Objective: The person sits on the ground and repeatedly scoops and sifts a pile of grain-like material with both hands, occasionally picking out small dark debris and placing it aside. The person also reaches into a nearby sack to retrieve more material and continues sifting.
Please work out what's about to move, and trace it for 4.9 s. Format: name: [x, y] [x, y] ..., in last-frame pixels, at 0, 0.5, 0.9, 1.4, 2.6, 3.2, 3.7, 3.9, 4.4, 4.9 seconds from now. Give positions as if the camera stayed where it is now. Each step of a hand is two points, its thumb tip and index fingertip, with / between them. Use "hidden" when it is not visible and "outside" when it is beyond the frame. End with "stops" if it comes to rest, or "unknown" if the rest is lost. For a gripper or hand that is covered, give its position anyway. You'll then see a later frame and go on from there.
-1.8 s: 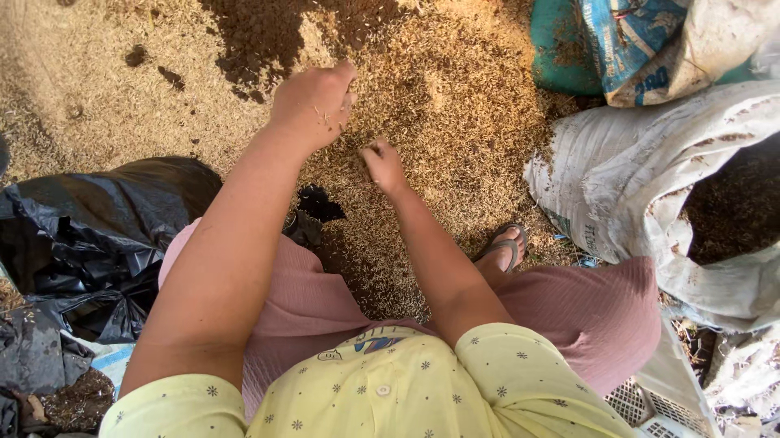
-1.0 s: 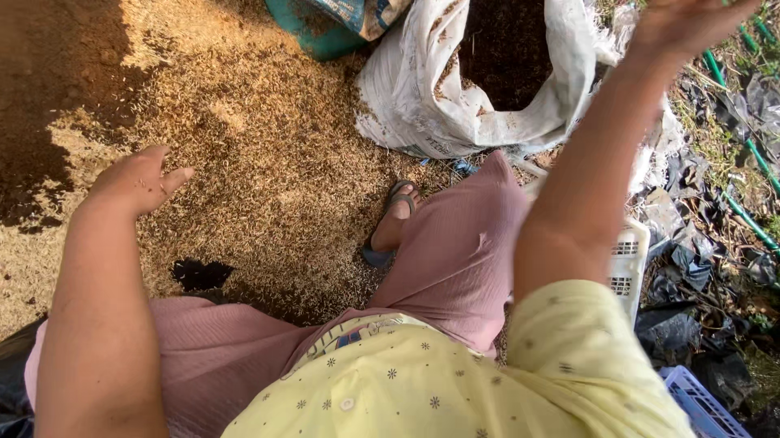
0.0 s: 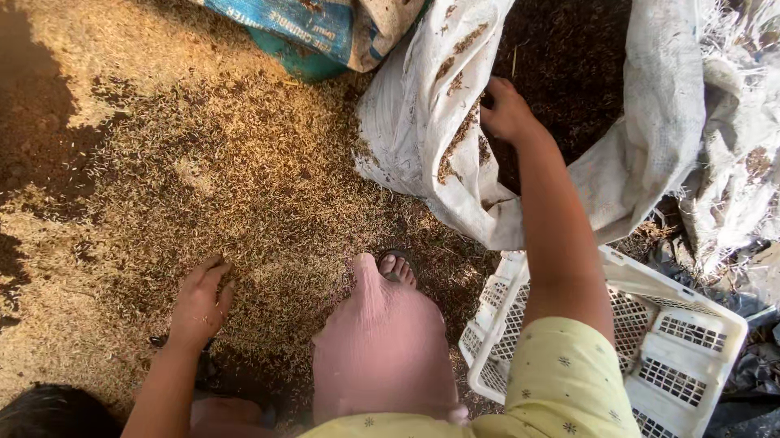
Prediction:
left hand: [229, 282]/[225, 264] [231, 284]/[228, 267] [228, 298]/[223, 280] [229, 301]/[221, 285] [218, 299]/[208, 283] [221, 293]/[214, 277] [215, 296]/[210, 281] [209, 301]/[202, 285] [208, 292]/[198, 278] [221, 326]/[210, 303]
right hand: [471, 106]/[477, 85] [483, 155]/[486, 130] [535, 178]/[541, 171] [525, 54]/[508, 40] [487, 41]/[465, 40] [505, 146]/[523, 132] [483, 174]/[489, 152] [503, 181]/[495, 171] [561, 70]/[528, 50] [521, 137]/[556, 106]

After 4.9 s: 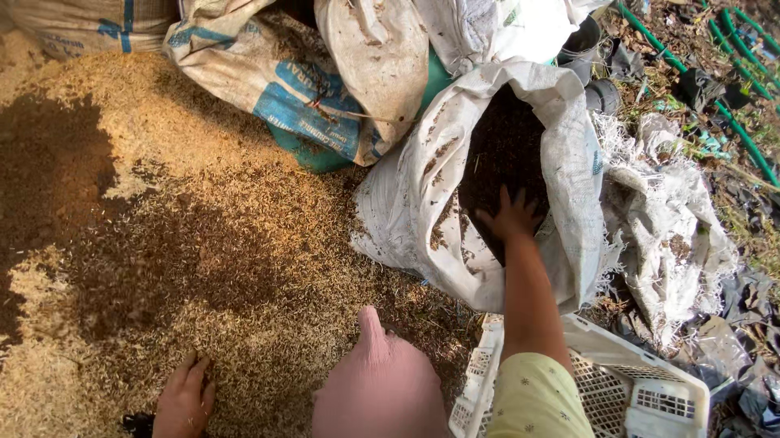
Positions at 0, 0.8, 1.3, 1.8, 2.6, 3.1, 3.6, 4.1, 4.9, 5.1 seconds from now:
left hand: [208, 380]/[200, 357] [234, 367]/[209, 346] [237, 358]/[213, 345] [188, 310]/[158, 312] [137, 249]/[106, 255] [191, 244]/[171, 240] [206, 248]/[200, 257] [199, 245]/[187, 243] [209, 310]/[205, 317] [212, 312]/[209, 321]
right hand: [483, 206]/[508, 183] [461, 239]/[462, 232] [515, 199]/[506, 197] [308, 176]/[320, 170] [267, 170]/[288, 161] [279, 194]/[301, 190] [268, 177]/[290, 182] [216, 273]/[202, 248] [322, 172]/[345, 162] [295, 186]/[316, 188]

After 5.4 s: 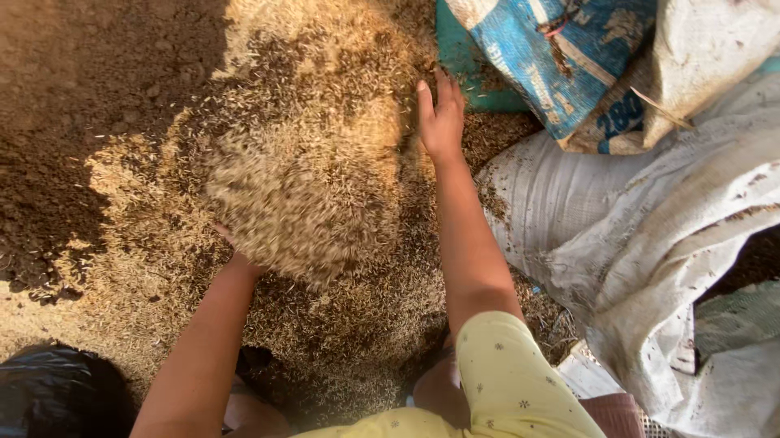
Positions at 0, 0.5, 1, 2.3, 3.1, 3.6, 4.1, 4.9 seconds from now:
left hand: [277, 242]/[265, 240] [279, 234]/[267, 227] [276, 242]/[261, 231] [294, 261]/[277, 248] [295, 367]/[289, 372] [244, 310]/[233, 286] [292, 207]/[255, 194] [261, 158]/[221, 136]
right hand: [406, 84]/[425, 71] [391, 137]/[395, 123] [372, 126]/[392, 118] [395, 165]/[396, 161] [348, 351]/[355, 318] outside [447, 234]/[469, 230] [477, 117]/[489, 105]

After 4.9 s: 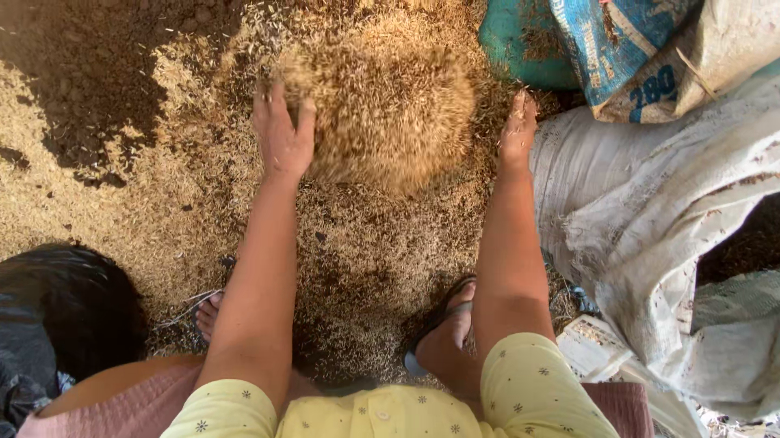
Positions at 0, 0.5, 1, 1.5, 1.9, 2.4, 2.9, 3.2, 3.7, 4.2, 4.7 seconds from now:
left hand: [315, 97]/[278, 73] [410, 143]/[385, 122] [341, 74]/[302, 39] [332, 132]/[309, 110] [377, 175]/[333, 158] [307, 126]/[291, 103] [294, 146]/[297, 127] [330, 121]/[323, 99] [390, 183]/[354, 156] [358, 121]/[339, 80] [308, 166]/[297, 156]
right hand: [512, 106]/[523, 99] [448, 117]/[434, 122] [469, 66]/[482, 70] [478, 165]/[487, 163] [438, 173]/[428, 177] [460, 97]/[458, 85] [378, 218]/[352, 190] [435, 128]/[461, 99] [427, 190]/[429, 190] unknown

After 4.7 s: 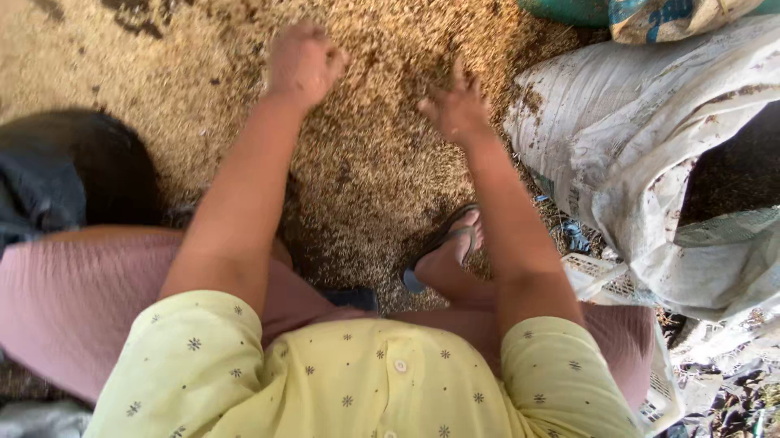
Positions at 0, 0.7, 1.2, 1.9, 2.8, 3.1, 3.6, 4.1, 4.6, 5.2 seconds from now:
small black plastic planting bag: hidden [280, 187] [375, 240] [449, 230] [471, 233] [477, 242] [514, 268] [527, 279] [536, 210] [522, 281]
left hand: [342, 64]/[331, 54] [279, 174]/[251, 162] [348, 133]/[355, 125] [386, 132]/[381, 109] [403, 99]/[390, 103] [406, 94]/[393, 100] [417, 101]/[414, 110] [419, 115]/[414, 120] [425, 120]/[426, 131] [409, 107]/[400, 113]
right hand: [421, 99]/[437, 86] [525, 204]/[552, 144] [409, 220]/[401, 180] [423, 175]/[425, 153] [423, 173]/[431, 145] [430, 158]/[428, 152] [435, 188]/[439, 141] [433, 197]/[438, 152] [610, 120]/[524, 80] [471, 199]/[441, 159]

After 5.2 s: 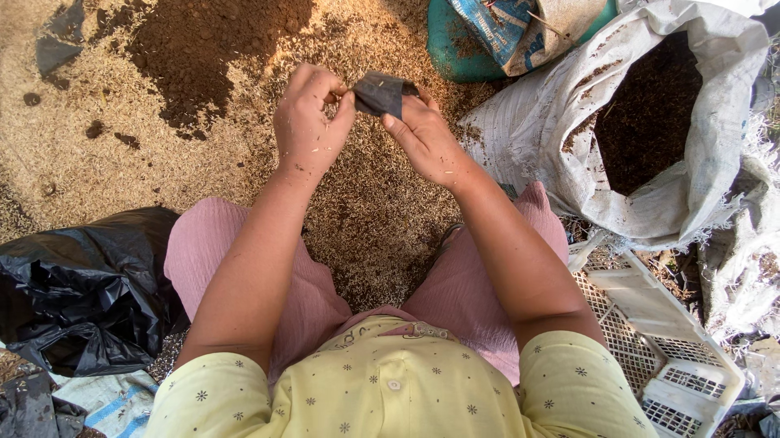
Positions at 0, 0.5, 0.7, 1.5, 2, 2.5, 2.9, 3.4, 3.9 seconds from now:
small black plastic planting bag: [381, 95] [382, 93] [381, 94] [384, 93] [380, 101] [326, 165] [327, 160] [312, 152] [333, 141]
left hand: [349, 97]/[342, 97] [353, 111]/[346, 94] [353, 103]/[346, 101] [353, 105]/[348, 103] [347, 114]/[352, 117] [313, 164]/[309, 160] [315, 160]/[310, 160] [301, 152]/[301, 153] [320, 140]/[320, 143]
right hand: [384, 117]/[371, 115] [380, 108]/[382, 124] [372, 122]/[375, 116] [376, 126]/[380, 126] [372, 135]/[374, 128] [339, 180]/[334, 184] [351, 182]/[351, 169] [351, 126]/[358, 105] [365, 158]/[363, 144]

